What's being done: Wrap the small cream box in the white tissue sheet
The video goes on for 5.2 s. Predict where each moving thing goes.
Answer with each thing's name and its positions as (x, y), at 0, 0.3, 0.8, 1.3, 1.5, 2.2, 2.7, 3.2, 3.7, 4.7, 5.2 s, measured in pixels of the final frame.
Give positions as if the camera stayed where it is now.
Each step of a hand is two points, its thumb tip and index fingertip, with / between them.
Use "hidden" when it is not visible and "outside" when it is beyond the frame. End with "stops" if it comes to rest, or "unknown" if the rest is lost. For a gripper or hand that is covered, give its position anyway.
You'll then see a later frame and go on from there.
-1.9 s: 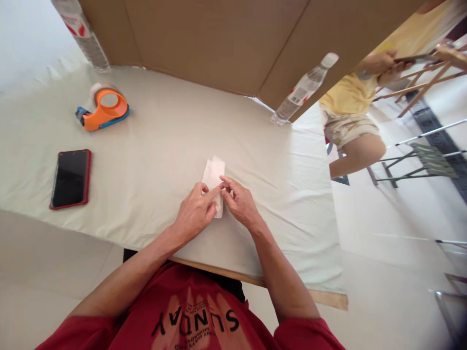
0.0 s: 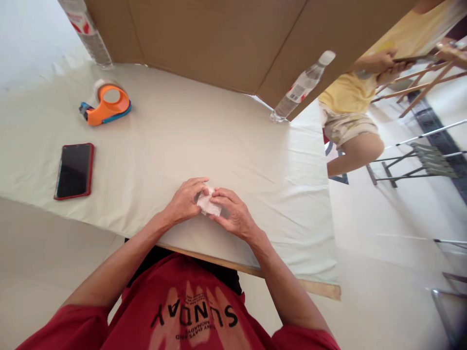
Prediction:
white tissue sheet: (209, 202) (210, 200) (210, 188) (213, 183) (213, 182) (214, 184) stops
left hand: (205, 202)/(207, 195) (199, 205)/(209, 192) (208, 186)/(203, 175) (209, 190)/(207, 181) (210, 190)/(208, 182) (213, 183)/(209, 182) (212, 180)/(206, 168) (212, 180)/(209, 166) (212, 183)/(208, 166) (212, 184)/(211, 167) (212, 182)/(214, 180)
right hand: (213, 212)/(208, 201) (217, 204)/(210, 198) (214, 181)/(218, 190) (223, 180)/(224, 172) (213, 187)/(216, 173) (225, 174)/(223, 171) (218, 175)/(217, 178) (213, 185)/(212, 174) (213, 187)/(211, 179) (216, 173)/(215, 178) (217, 178)/(214, 183)

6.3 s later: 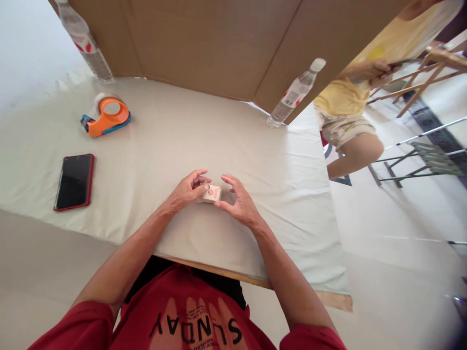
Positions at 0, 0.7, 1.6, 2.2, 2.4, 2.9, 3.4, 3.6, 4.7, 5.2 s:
white tissue sheet: (211, 193) (211, 192) (214, 194) (213, 197) (214, 198) (213, 197) (214, 185) (214, 179) (217, 176) (211, 172)
left hand: (211, 187)/(208, 172) (201, 182)/(201, 168) (211, 198)/(211, 176) (211, 204)/(215, 176) (212, 205)/(214, 177) (215, 205)/(216, 177) (213, 201)/(209, 166) (212, 189)/(209, 168) (206, 182)/(202, 179) (185, 166)/(181, 162)
right hand: (215, 203)/(220, 177) (229, 182)/(231, 169) (230, 180)/(227, 178) (228, 181)/(225, 180) (228, 185)/(226, 184) (215, 192)/(214, 195) (217, 159)/(220, 165) (217, 147)/(219, 153) (228, 168)/(226, 174) (236, 167)/(240, 161)

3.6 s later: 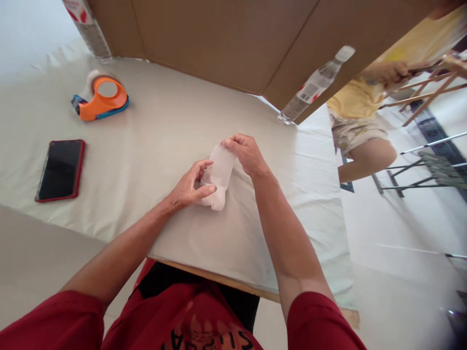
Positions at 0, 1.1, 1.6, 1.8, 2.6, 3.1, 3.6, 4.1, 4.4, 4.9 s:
white tissue sheet: (219, 176) (222, 173) (215, 168) (211, 169) (213, 183) (214, 184) (210, 191) (209, 184) (212, 183) (211, 193)
small cream box: (214, 190) (212, 186) (212, 186) (212, 186) (212, 186) (264, 187) (272, 198) (272, 198) (261, 195) (239, 190)
left hand: (216, 187)/(213, 163) (209, 179)/(204, 175) (186, 159)/(182, 155) (191, 161)/(190, 159) (200, 184)/(205, 174) (208, 208)/(214, 170) (209, 208)/(213, 172) (208, 201)/(207, 168) (207, 204)/(207, 169) (195, 182)/(200, 161)
right hand: (223, 141)/(225, 147) (234, 164)/(231, 171) (243, 164)/(247, 158) (226, 175)/(228, 168) (219, 201)/(217, 197) (254, 194)/(263, 178) (219, 187)/(214, 173) (221, 169)/(222, 158) (244, 181)/(246, 165) (231, 197)/(234, 174)

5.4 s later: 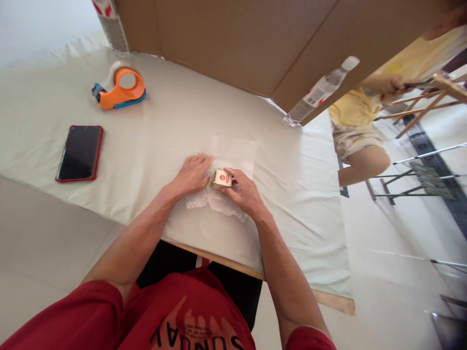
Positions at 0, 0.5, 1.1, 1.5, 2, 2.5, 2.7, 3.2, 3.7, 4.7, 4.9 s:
white tissue sheet: (225, 178) (224, 173) (225, 161) (225, 160) (226, 164) (222, 174) (221, 175) (222, 163) (223, 161) (236, 175) (235, 174)
left hand: (205, 176)/(214, 159) (204, 174)/(215, 159) (220, 186)/(218, 175) (220, 176)/(215, 179) (221, 176)/(215, 178) (222, 175)/(215, 176) (214, 176)/(213, 168) (195, 174)/(187, 163) (204, 178)/(198, 177) (213, 185)/(218, 188) (219, 185)/(222, 185)
right hand: (224, 188)/(221, 169) (228, 203)/(229, 180) (235, 180)/(235, 183) (231, 178)/(234, 183) (232, 179)/(232, 181) (221, 185)/(217, 182) (219, 186)/(217, 180) (217, 184)/(215, 181) (214, 184)/(215, 181) (252, 185)/(250, 171) (247, 192)/(251, 185)

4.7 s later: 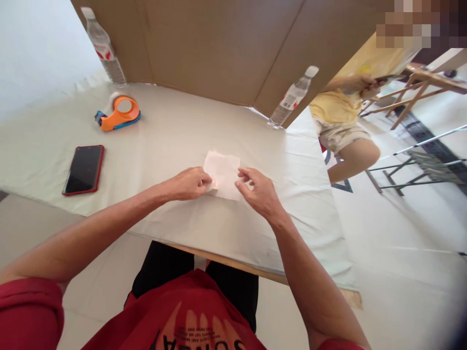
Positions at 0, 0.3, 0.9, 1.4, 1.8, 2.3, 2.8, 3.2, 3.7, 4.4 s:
white tissue sheet: (222, 175) (222, 175) (221, 172) (214, 169) (211, 167) (211, 170) (213, 171) (212, 172) (214, 174) (211, 189)
left hand: (202, 186)/(207, 189) (208, 186)/(211, 186) (212, 188)/(214, 188) (210, 189)/(216, 190) (204, 183)/(205, 184) (209, 184)/(205, 186) (209, 184)/(216, 179) (209, 184)/(216, 179) (209, 184)/(209, 178) (206, 190)/(210, 185)
right hand: (237, 183)/(235, 171) (236, 190)/(240, 185) (226, 179)/(235, 167) (217, 174)/(223, 164) (212, 189)/(214, 168) (228, 179)/(224, 161) (226, 166)/(226, 161) (209, 161)/(214, 161) (213, 165)/(217, 168) (216, 191)/(210, 191)

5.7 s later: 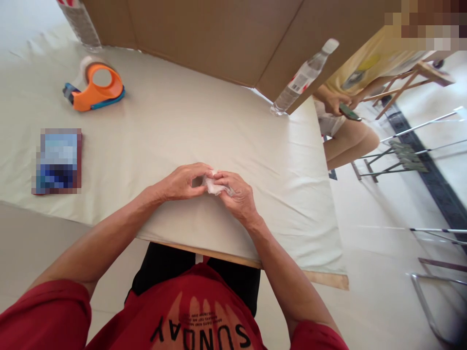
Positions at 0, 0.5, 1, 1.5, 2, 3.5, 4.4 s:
left hand: (203, 187)/(215, 177) (206, 182)/(212, 181) (204, 183)/(211, 180) (205, 188)/(209, 186) (208, 185)/(208, 177) (210, 180)/(212, 174) (212, 184)/(214, 180)
right hand: (220, 188)/(213, 186) (216, 187)/(212, 184) (216, 183)/(211, 183) (216, 197)/(206, 187) (211, 197)/(208, 178) (210, 183)/(210, 174) (210, 188)/(210, 178)

